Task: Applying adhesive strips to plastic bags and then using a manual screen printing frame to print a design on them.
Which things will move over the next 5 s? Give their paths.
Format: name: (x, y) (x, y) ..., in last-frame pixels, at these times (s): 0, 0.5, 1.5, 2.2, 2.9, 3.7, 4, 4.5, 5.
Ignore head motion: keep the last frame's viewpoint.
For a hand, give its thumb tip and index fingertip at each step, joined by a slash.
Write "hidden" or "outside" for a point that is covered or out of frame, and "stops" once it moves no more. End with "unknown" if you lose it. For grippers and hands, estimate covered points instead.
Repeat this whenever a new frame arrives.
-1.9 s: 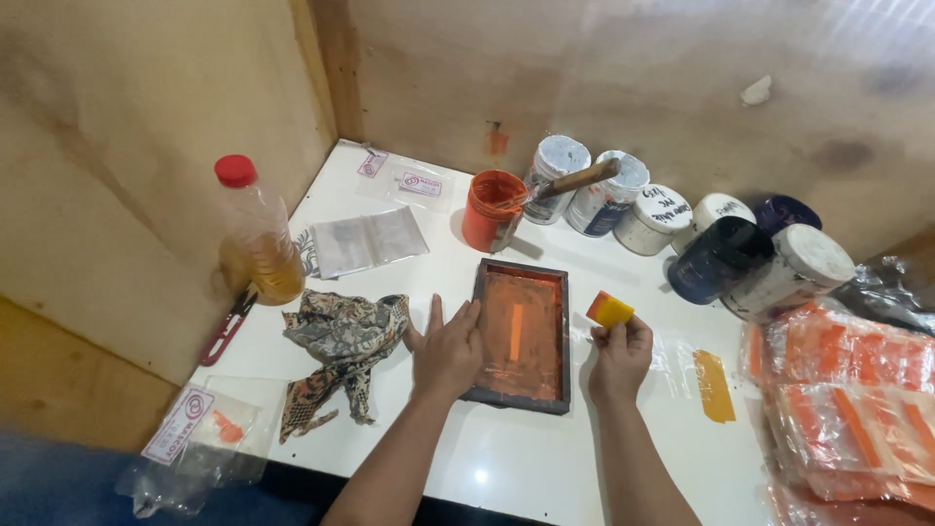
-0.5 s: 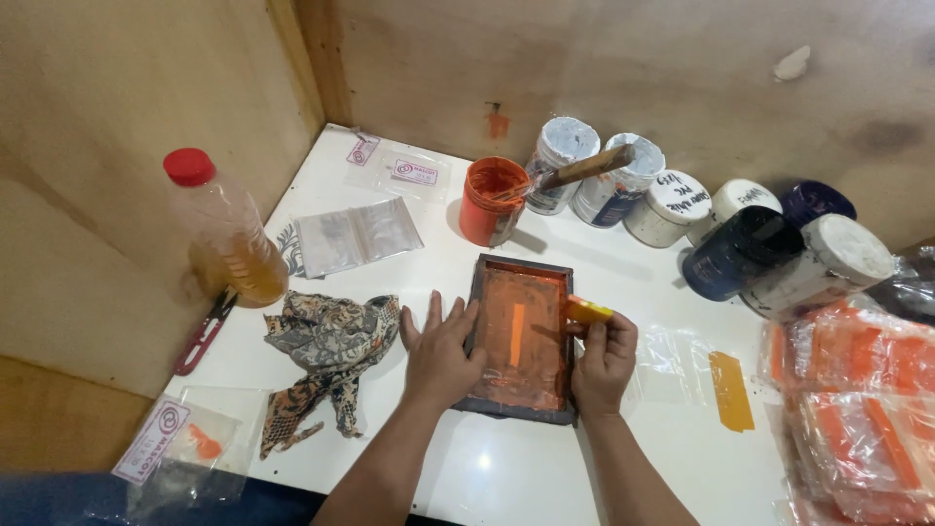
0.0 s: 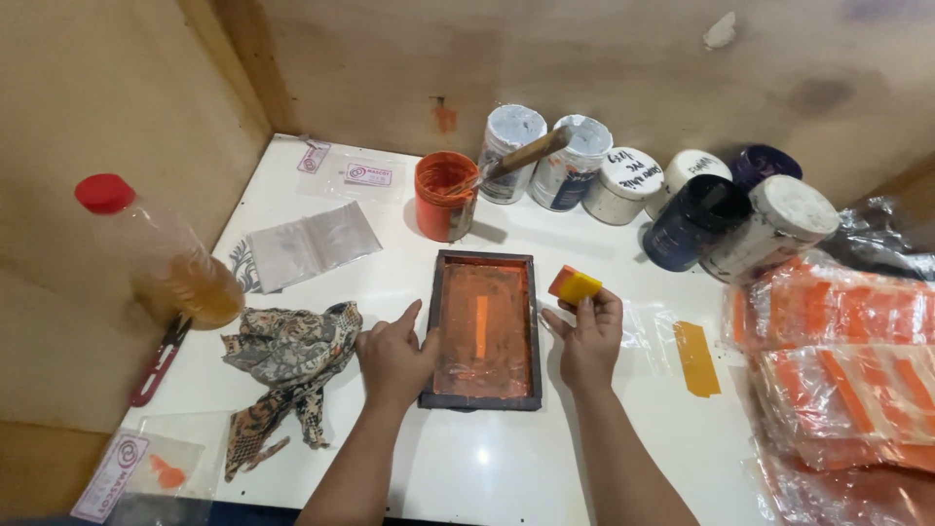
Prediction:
wooden screen printing frame with orange mesh: (484, 329) (484, 329) (483, 339) (461, 335) (482, 340) (484, 356) (485, 355) (480, 342) (480, 343)
small yellow squeegee: (574, 286) (577, 283) (553, 289) (545, 291) (547, 293) (540, 307) (538, 312) (528, 308) (539, 295)
left hand: (432, 333)/(419, 308) (431, 330)/(422, 312) (425, 334)/(416, 361) (390, 334)/(397, 340) (419, 337)/(425, 347) (432, 345)/(428, 350) (437, 349)/(429, 349) (431, 341)/(425, 337) (426, 333)/(419, 310)
right hand: (588, 298)/(587, 287) (595, 291)/(589, 280) (568, 296)/(566, 289) (557, 302)/(551, 288) (564, 303)/(557, 289) (559, 314)/(548, 301) (559, 315)/(549, 303) (551, 313)/(542, 301) (560, 304)/(553, 291)

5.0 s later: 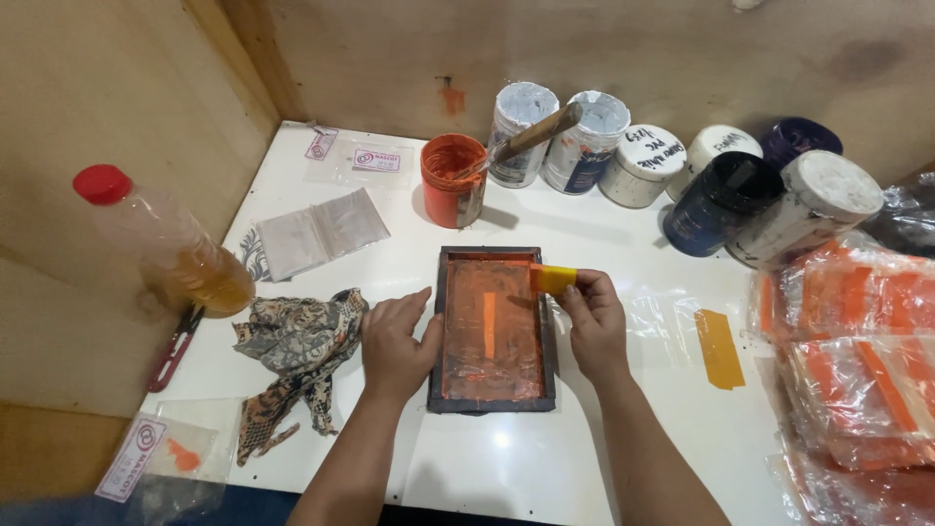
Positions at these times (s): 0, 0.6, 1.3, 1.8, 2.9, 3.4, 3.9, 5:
wooden screen printing frame with orange mesh: (491, 329) (492, 326) (490, 333) (493, 332) (494, 333) (491, 333) (494, 339) (558, 320)
small yellow squeegee: (552, 279) (575, 269) (555, 278) (555, 280) (542, 286) (538, 289) (538, 289) (593, 270)
left hand: (435, 318)/(428, 295) (437, 307)/(430, 287) (442, 325)/(446, 305) (444, 328)/(449, 306) (448, 326)/(441, 294) (447, 325)/(441, 298) (444, 326)/(444, 301) (526, 312)/(540, 274)
right hand: (573, 289)/(567, 275) (591, 282)/(589, 268) (573, 291)/(568, 277) (575, 291)/(569, 277) (567, 295)/(562, 281) (564, 297)/(559, 284) (563, 297)/(556, 285) (612, 279)/(613, 269)

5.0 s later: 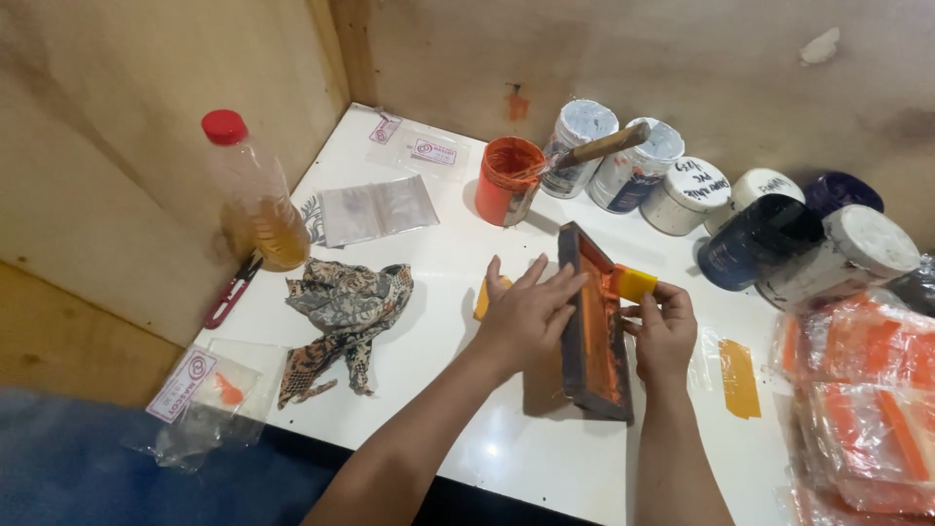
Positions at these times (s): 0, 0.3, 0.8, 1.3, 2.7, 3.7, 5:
wooden screen printing frame with orange mesh: (595, 323) (568, 335) (552, 329) (553, 326) (609, 294) (551, 335) (555, 332)
small yellow squeegee: (631, 283) (619, 286) (592, 290) (593, 288) (657, 287) (613, 293) (597, 291)
left hand: (569, 309)/(587, 276) (513, 324)/(529, 286) (496, 319)/(504, 276) (507, 327)/(506, 279) (649, 370)/(650, 315) (504, 331)/(504, 279) (510, 325)/(504, 291)
right hand: (649, 294)/(651, 285) (637, 296)/(637, 286) (611, 302)/(610, 291) (614, 299)/(611, 288) (668, 297)/(676, 288) (630, 302)/(629, 290) (616, 299)/(614, 290)

